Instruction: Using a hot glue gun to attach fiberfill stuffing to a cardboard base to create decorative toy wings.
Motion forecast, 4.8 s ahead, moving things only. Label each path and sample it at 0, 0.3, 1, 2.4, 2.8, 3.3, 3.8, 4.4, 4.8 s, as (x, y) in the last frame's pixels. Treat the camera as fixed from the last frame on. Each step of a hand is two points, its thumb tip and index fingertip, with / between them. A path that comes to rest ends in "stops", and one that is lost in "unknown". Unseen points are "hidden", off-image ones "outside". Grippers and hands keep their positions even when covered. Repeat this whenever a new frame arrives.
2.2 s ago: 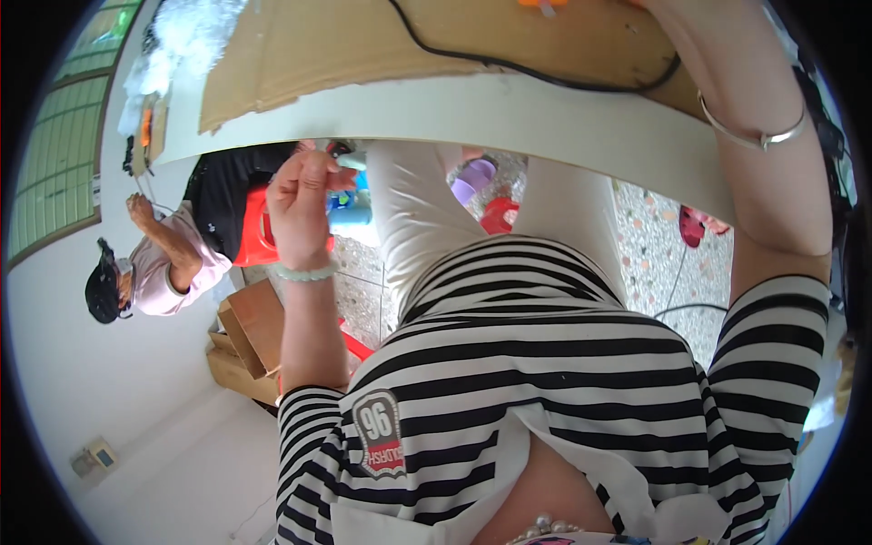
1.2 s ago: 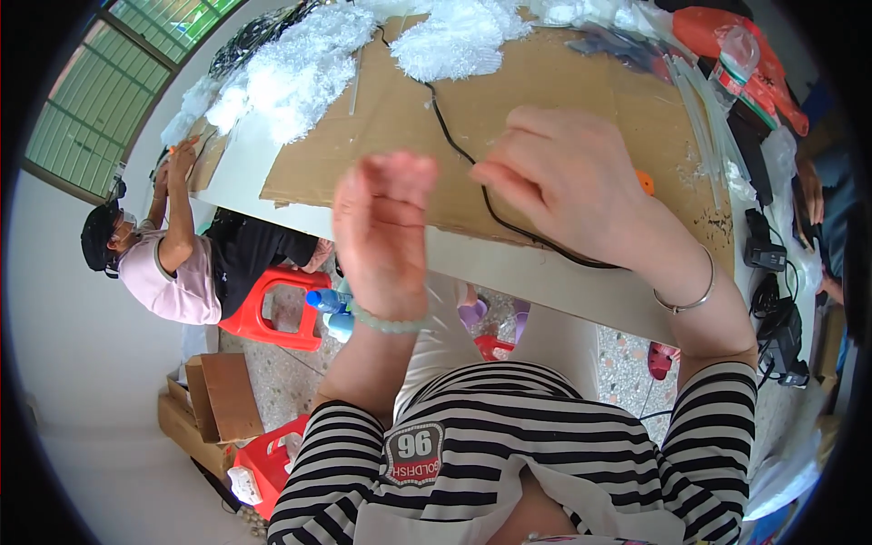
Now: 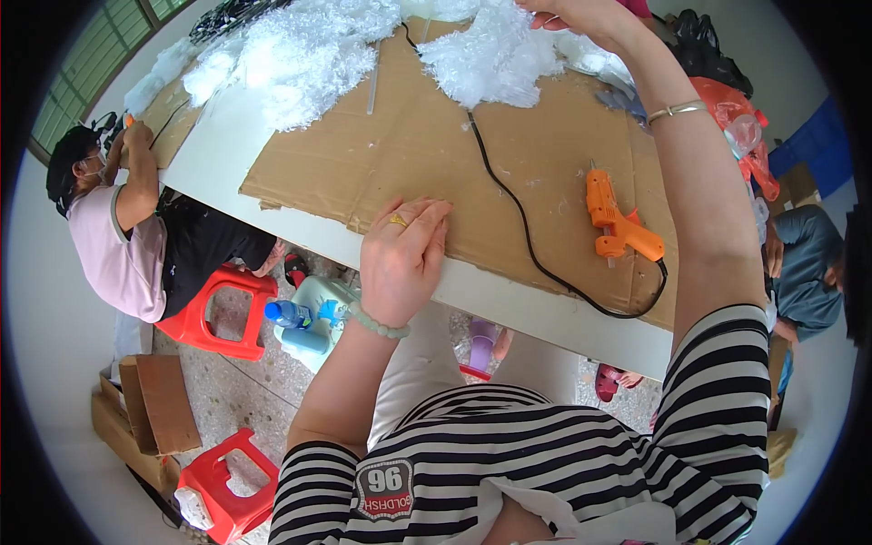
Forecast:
orange hot glue gun: (616, 225) (616, 225) (616, 225) (616, 225) (609, 208) (665, 226) (746, 214) (700, 176) (687, 173)
white fluffy wing-shaped fabric piece: (525, 48) (526, 98) (608, 219) (601, 139) (608, 141) (631, 182) (620, 196) (634, 192) (631, 193)
left hand: (441, 220)/(445, 204) (456, 231)/(441, 185) (596, 209)/(620, 169) (591, 106)/(577, 99) (595, 155)/(597, 151) (613, 207)/(617, 203) (626, 190)/(630, 178) (658, 189)/(653, 181) (663, 180)/(653, 171)
right hand: (521, 2)/(524, 11) (555, 48)/(555, 58) (670, 176)/(626, 179) (657, 139)/(663, 143) (664, 231)/(662, 205) (717, 266)/(708, 240) (774, 253)/(750, 215) (739, 203)/(714, 179) (725, 190)/(703, 170)

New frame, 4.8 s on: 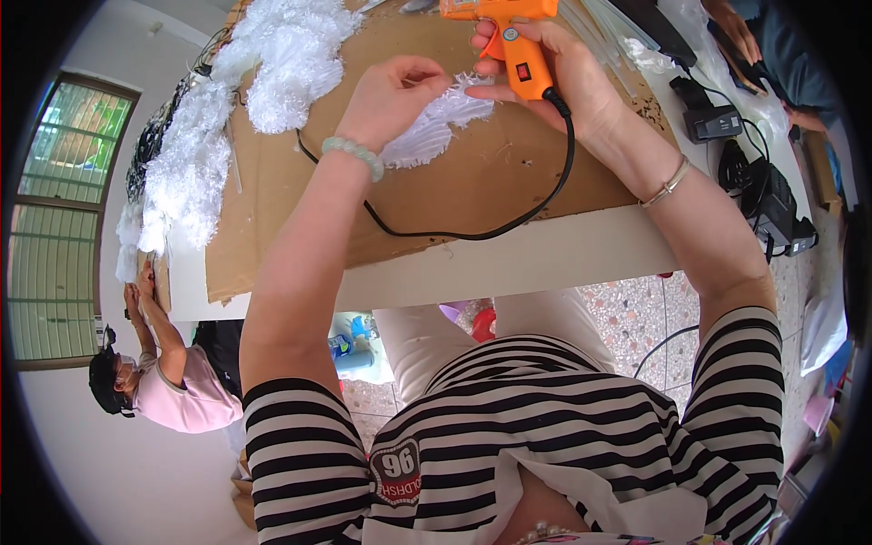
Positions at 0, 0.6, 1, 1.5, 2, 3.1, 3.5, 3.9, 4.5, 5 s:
orange hot glue gun: (515, 30) (517, 27) (481, 27) (490, 18) (471, 16) (467, 37) (462, 54) stops
white fluffy wing-shaped fabric piece: (436, 120) (436, 114) (438, 114) (420, 99) (416, 97) (441, 136) (421, 155) (418, 159) (421, 160) (435, 157)
left hand: (446, 81)/(439, 77) (414, 153)/(425, 132) (415, 148)/(434, 109) (447, 149)/(453, 110) (483, 150)/(474, 103) (417, 176)/(411, 171) (386, 139)/(377, 120) (369, 138)/(367, 122) (376, 142)/(375, 128) (408, 142)/(407, 128)
right hand: (520, 22)/(480, 25) (511, 29)/(473, 34) (475, 38)/(445, 48) (484, 22)/(461, 32) (477, 15)/(450, 25) (460, 47)/(444, 60) (448, 69)/(436, 79) (452, 69)/(440, 80) (447, 74)/(438, 86) (456, 73)/(447, 82)

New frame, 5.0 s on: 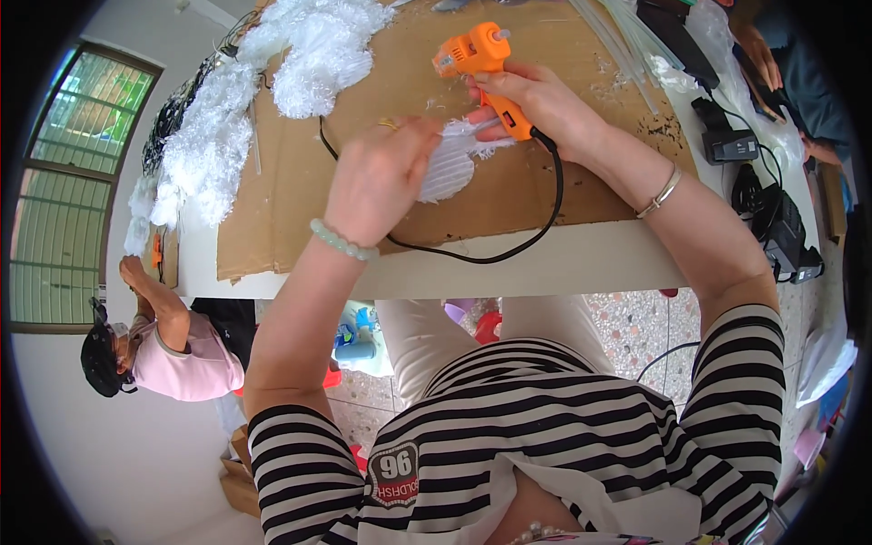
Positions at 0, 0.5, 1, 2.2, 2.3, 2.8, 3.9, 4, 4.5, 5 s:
orange hot glue gun: (484, 63) (505, 26) (484, 47) (521, 29) (533, 31) (505, 44) (517, 54) (523, 48) (521, 48) (507, 54)
white fluffy wing-shaped fabric piece: (450, 155) (471, 133) (447, 144) stops
left hand: (426, 139)/(426, 125) (467, 165)/(464, 117) (395, 146)/(388, 120) (427, 31)/(419, 30) (459, 26)/(449, 23) (468, 36)/(460, 19) (436, 50)/(421, 32) (443, 45)/(424, 28) (451, 48)/(424, 29) (416, 71)/(401, 51)
right hand: (476, 75)/(466, 83) (497, 44)/(483, 48) (472, 67)/(461, 72) (505, 42)/(497, 45) (506, 43)/(503, 42) (484, 64)/(476, 56) (493, 67)/(488, 60) (501, 63)/(495, 55) (499, 65)/(495, 56) (486, 74)/(481, 66)

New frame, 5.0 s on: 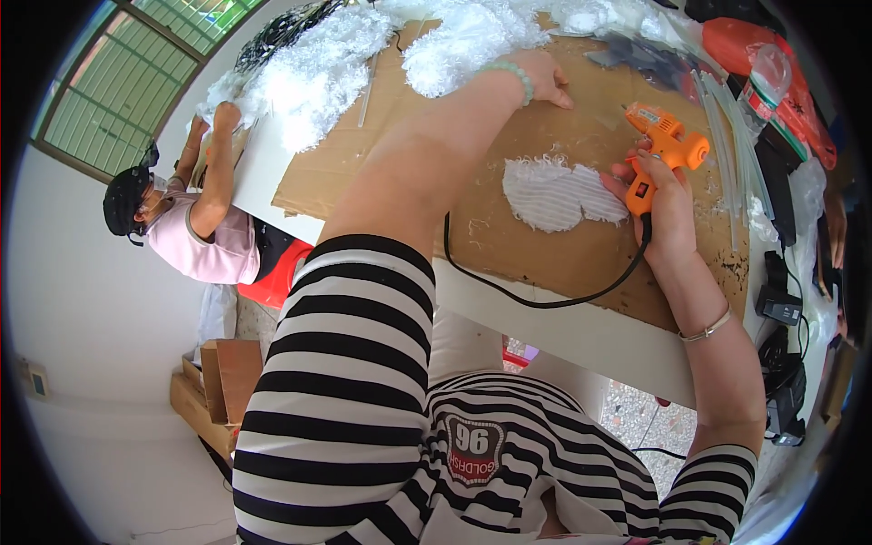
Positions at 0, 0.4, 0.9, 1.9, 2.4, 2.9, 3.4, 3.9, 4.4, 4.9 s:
orange hot glue gun: (664, 144) (672, 151) (677, 145) (681, 148) (686, 144) (688, 145) (655, 144) (652, 148) (652, 155) (652, 157)
white fluffy wing-shaped fabric piece: (559, 192) (559, 192) (559, 192) (559, 192) (559, 192) (559, 192) (565, 181) (559, 186) (563, 171) (563, 171)
left hand: (568, 107)/(560, 80) (558, 113)/(553, 79) (551, 82)/(546, 66) (544, 181)/(575, 174) (552, 179)/(582, 169) (559, 192)/(585, 183) (545, 198)/(568, 181) (548, 158)/(553, 146) (555, 229)/(556, 217) (547, 237)/(554, 223)
right hand: (641, 151)/(638, 141) (652, 160)/(649, 150) (654, 150)/(650, 146) (661, 151)/(653, 143) (675, 142)/(663, 137) (677, 132)/(671, 123) (633, 154)/(624, 145) (629, 159)/(622, 152) (634, 154)/(627, 148) (635, 149)/(628, 143)

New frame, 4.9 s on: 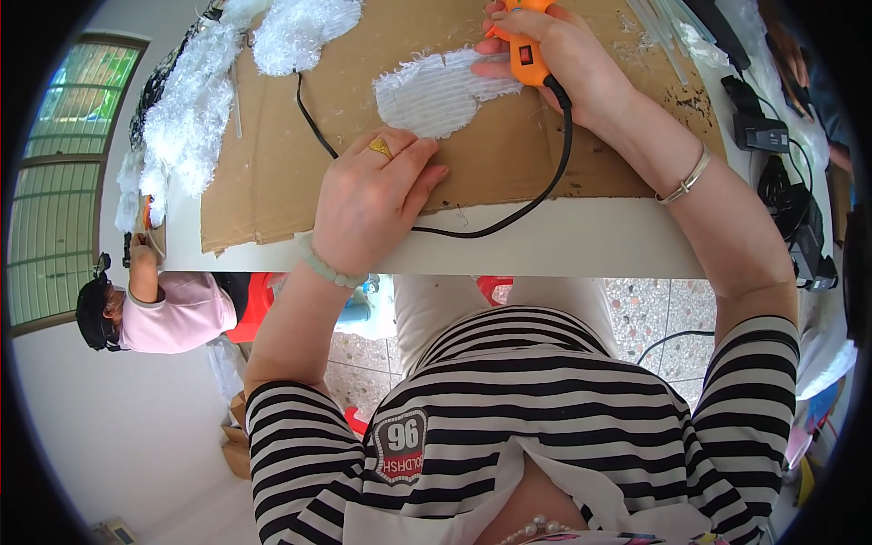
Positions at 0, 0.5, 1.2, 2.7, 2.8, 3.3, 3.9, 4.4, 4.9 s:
orange hot glue gun: (526, 14) (522, 5) (514, 5) outside outside outside outside outside outside
left hand: (433, 170)/(431, 150) (425, 144)/(425, 123) (416, 116)/(418, 100) (402, 121)/(416, 99) (402, 124)/(416, 102) (392, 126)/(403, 107) (392, 126)/(405, 108) (399, 121)/(408, 105) (409, 129)/(402, 113)
right hand: (496, 13)/(486, 12) (495, 18)/(485, 16) (486, 26)/(475, 19) outside outside (513, 0)/outside outside (478, 2)/outside (482, 0)/(456, 4)

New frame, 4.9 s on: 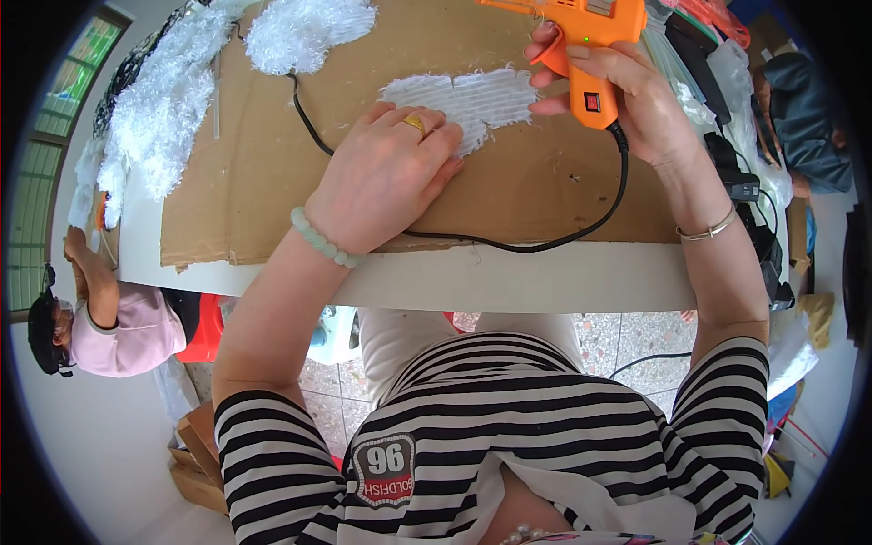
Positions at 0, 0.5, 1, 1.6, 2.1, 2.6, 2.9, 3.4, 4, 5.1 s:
orange hot glue gun: (589, 33) (602, 78) (588, 80) (576, 88) (550, 87) (516, 81) (521, 71) (512, 74) (488, 67) (581, 63)
left hand: (452, 158)/(449, 139) (450, 156)/(440, 133) (431, 163)/(435, 127) (431, 165)/(433, 134) (431, 158)/(413, 144) (418, 167)/(417, 140) (429, 172)/(412, 153) (419, 176)/(416, 142) unknown
right hand: (578, 48)/(538, 40) (606, 109)/(580, 104) (580, 102)/(569, 103) (566, 112)/(571, 118) (541, 116)/(550, 115) (509, 115)/(520, 103) (513, 107)/(523, 104) (507, 106)/(519, 100) (480, 99)/(495, 88) (577, 88)/(571, 92)

